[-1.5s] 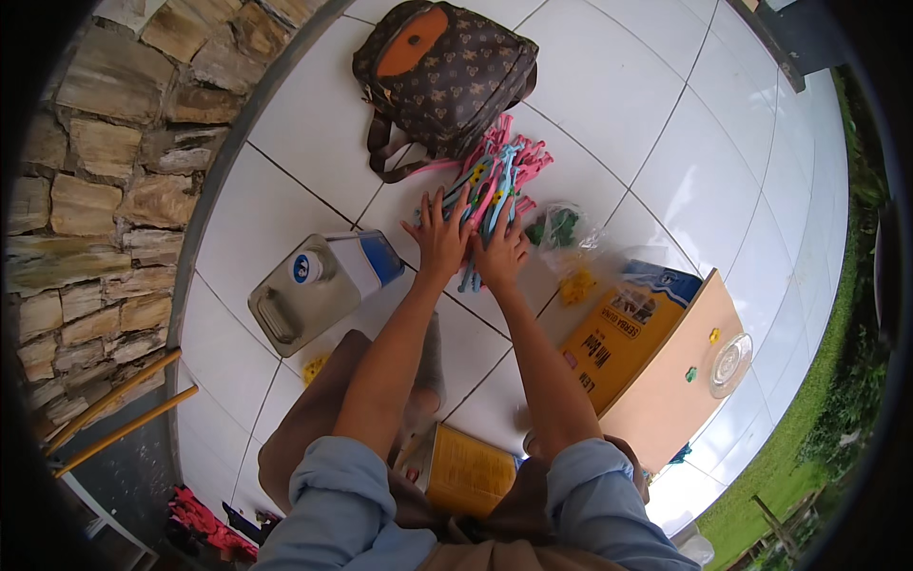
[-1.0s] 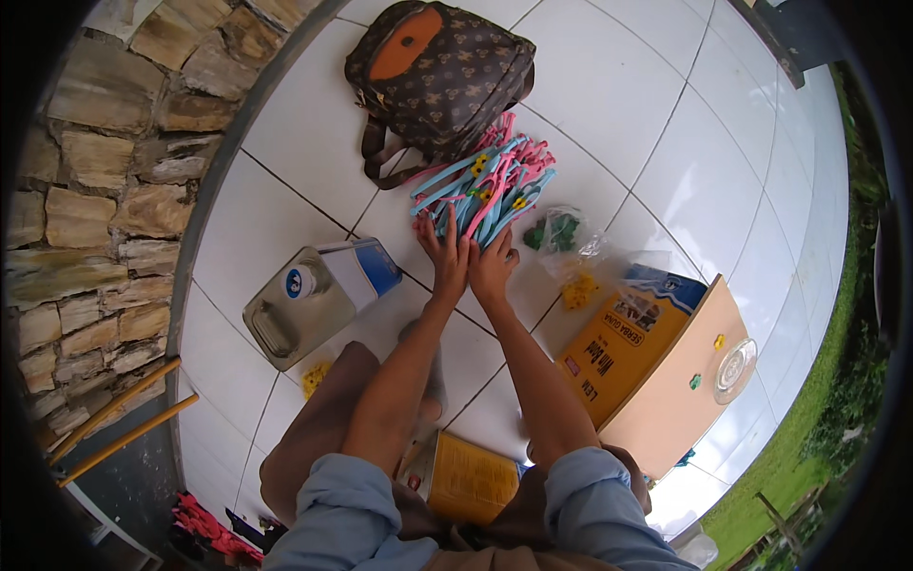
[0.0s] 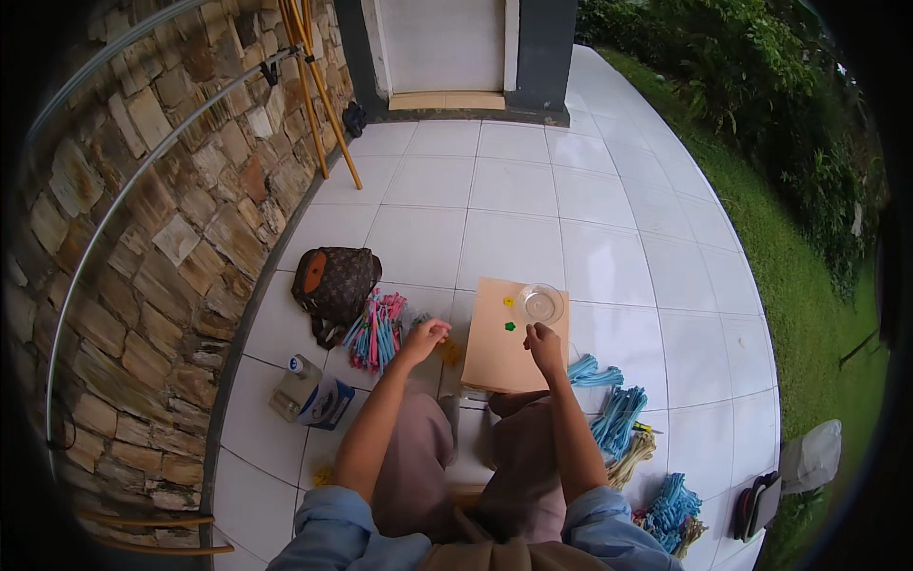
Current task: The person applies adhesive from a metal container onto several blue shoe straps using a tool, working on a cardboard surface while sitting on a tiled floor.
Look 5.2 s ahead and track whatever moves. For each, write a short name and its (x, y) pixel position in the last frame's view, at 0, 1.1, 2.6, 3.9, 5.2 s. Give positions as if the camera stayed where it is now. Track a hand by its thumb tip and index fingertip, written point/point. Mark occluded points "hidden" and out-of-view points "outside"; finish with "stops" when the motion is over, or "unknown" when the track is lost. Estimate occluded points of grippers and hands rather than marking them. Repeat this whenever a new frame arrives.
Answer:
blue and white metal adhesive can: (310, 395) (309, 390) (428, 332) (405, 278) (470, 308)
small round blue and white cap: (295, 364) (295, 364) (474, 297) (496, 341) (496, 341)
left hand: (444, 329)/(447, 328) (301, 395)/(280, 397) (405, 313)/(405, 320) (386, 222)/(385, 243) (473, 269)/(461, 252)
right hand: (528, 323)/(528, 338) (325, 404)/(307, 359) (480, 299)/(480, 280) (405, 325)/(467, 261) (521, 309)/(514, 303)

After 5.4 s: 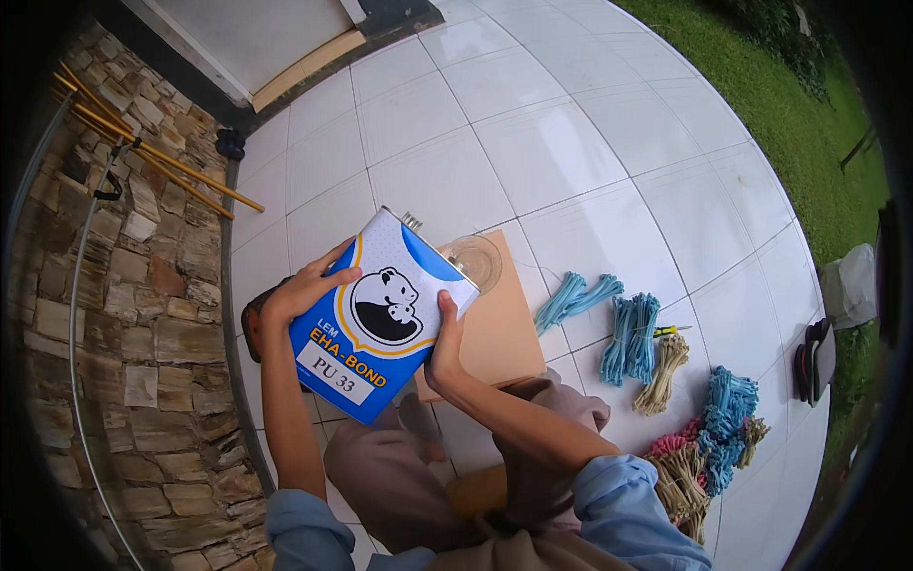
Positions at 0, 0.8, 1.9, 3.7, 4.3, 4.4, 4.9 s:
blue and white metal adhesive can: (379, 314) (378, 280) (397, 276) (394, 262) (403, 268) (405, 267) (407, 258)
left hand: (363, 270)/(350, 242) (366, 232)/(359, 207) (395, 249)/(394, 195) (382, 229)/(390, 176) (411, 245)/(419, 192) (413, 243)/(419, 192) (402, 235)/(414, 180)
right hand: (443, 293)/(437, 284) (434, 283)/(439, 285) (436, 295)/(418, 285) (427, 290)/(411, 288) (431, 301)/(401, 295) (433, 299)/(404, 293) (432, 290)/(411, 287)

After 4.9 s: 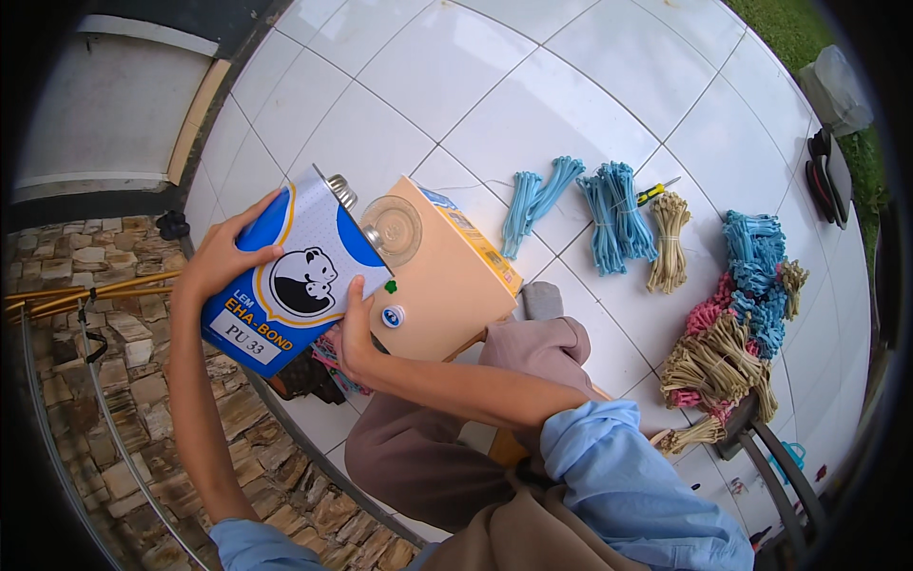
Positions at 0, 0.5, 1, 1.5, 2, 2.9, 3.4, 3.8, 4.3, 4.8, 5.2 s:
blue and white metal adhesive can: (295, 276) (296, 284) (302, 308) (306, 328) (287, 381) (361, 434) (373, 430) (364, 440) stops
small round blue and white cap: (392, 317) (392, 317) (392, 317) (392, 317) (392, 317) (392, 317) (392, 317) (392, 317) (408, 295) (337, 324) (292, 431)
left hand: (284, 255)/(275, 191) (278, 264)/(266, 203) (277, 305)/(252, 244) (313, 388)/(258, 358) (344, 412)/(300, 397) (389, 454)/(359, 449) (402, 452)/(375, 447) (301, 454)/(293, 456) (411, 305)/(393, 286) (349, 318)/(334, 317) (306, 418)/(294, 417)
right hand: (360, 276)/(350, 278) (358, 277)/(356, 275) (362, 282)/(372, 278) (334, 321)/(350, 270) (274, 371)/(274, 326) (355, 420)/(351, 404) (367, 420)/(360, 405) (333, 411)/(324, 406) (427, 292)/(408, 270) (359, 327)/(331, 313) (311, 424)/(286, 422)

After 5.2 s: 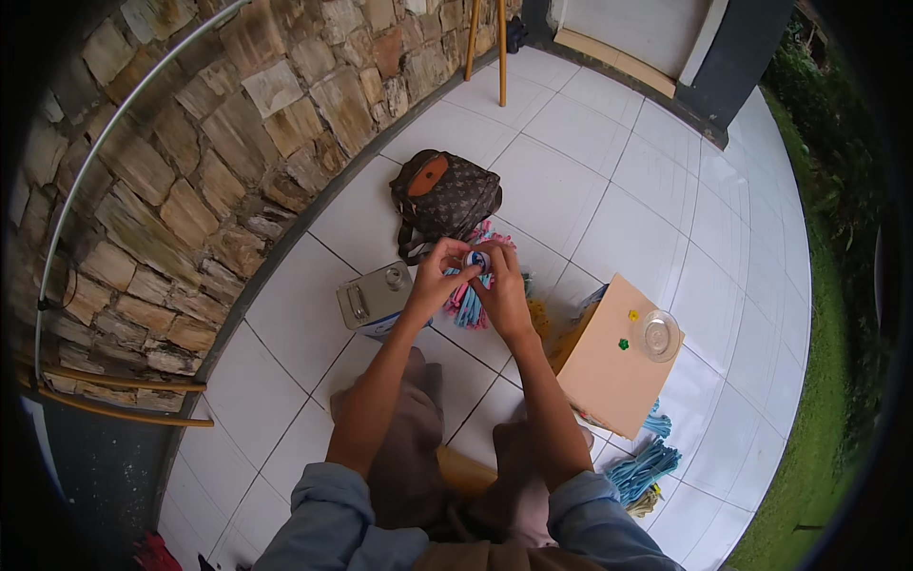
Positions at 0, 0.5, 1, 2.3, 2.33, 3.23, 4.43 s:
blue and white metal adhesive can: (378, 301) (393, 306) stops
small round blue and white cap: (475, 261) (412, 277) (399, 270) (394, 283) stops
left hand: (477, 270)/(466, 249) (389, 287)/(387, 274) (391, 285)/(396, 280) (403, 289)/(397, 279) (404, 289)/(397, 279) (404, 278)/(391, 268) (634, 348)/(636, 346)
right hand: (472, 278)/(477, 248) (414, 292)/(413, 267) (413, 285)/(403, 261) (408, 293)/(395, 270) (408, 293)/(395, 270) (434, 320)/(428, 287) (631, 381)/(629, 373)

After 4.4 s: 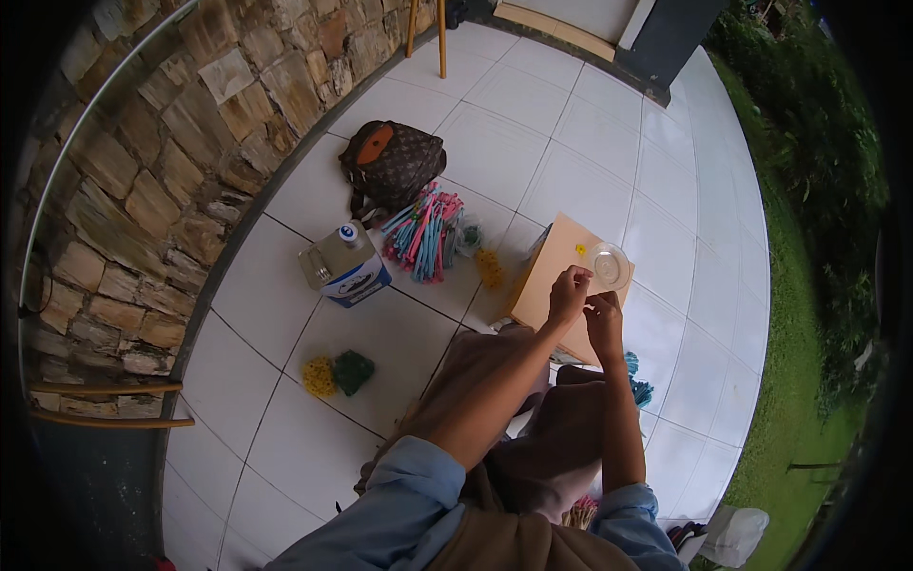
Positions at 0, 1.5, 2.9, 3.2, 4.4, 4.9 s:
tied bundle of blue straps: (639, 391) (621, 384) (640, 373) (653, 378) (663, 359) (661, 377)
left hand: (587, 276)/(588, 275) (615, 386)/(607, 374) (657, 340)/(650, 344) (658, 341)/(655, 342) (682, 349)/(689, 333) (682, 388)/(683, 371)
right hand: (588, 306)/(586, 299) (615, 387)/(632, 395) (667, 354)/(659, 358) (687, 353)/(680, 359) (700, 368)/(680, 358) (735, 389)/(722, 384)

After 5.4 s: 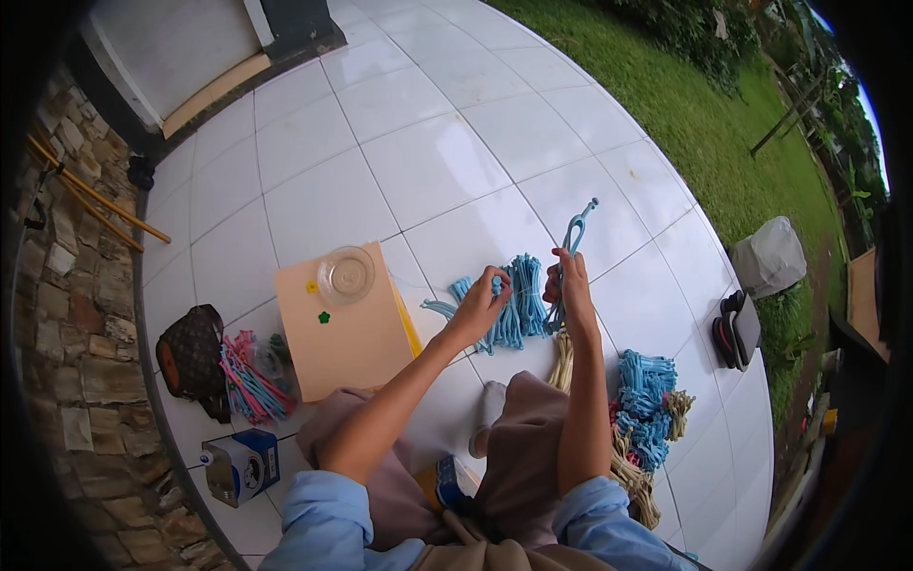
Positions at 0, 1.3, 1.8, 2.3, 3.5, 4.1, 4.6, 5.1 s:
pair of light blue sandal straps: (569, 264) (344, 285) (320, 256) (342, 265) (369, 329) (349, 326) (328, 345) (359, 313)
left hand: (513, 292)/(505, 281) (324, 286)/(334, 277) (307, 268)/(326, 270) (326, 298)/(335, 304) (384, 332)/(378, 337) (340, 323)/(349, 347) (310, 347)/(342, 362) (338, 318)/(365, 312)
right hand: (565, 248)/(555, 255) (358, 292)/(354, 289) (352, 272)/(351, 280) (375, 283)/(381, 295) (417, 314)/(427, 260) (510, 238)/(498, 255) (397, 300)/(375, 273) (371, 304)/(359, 284)

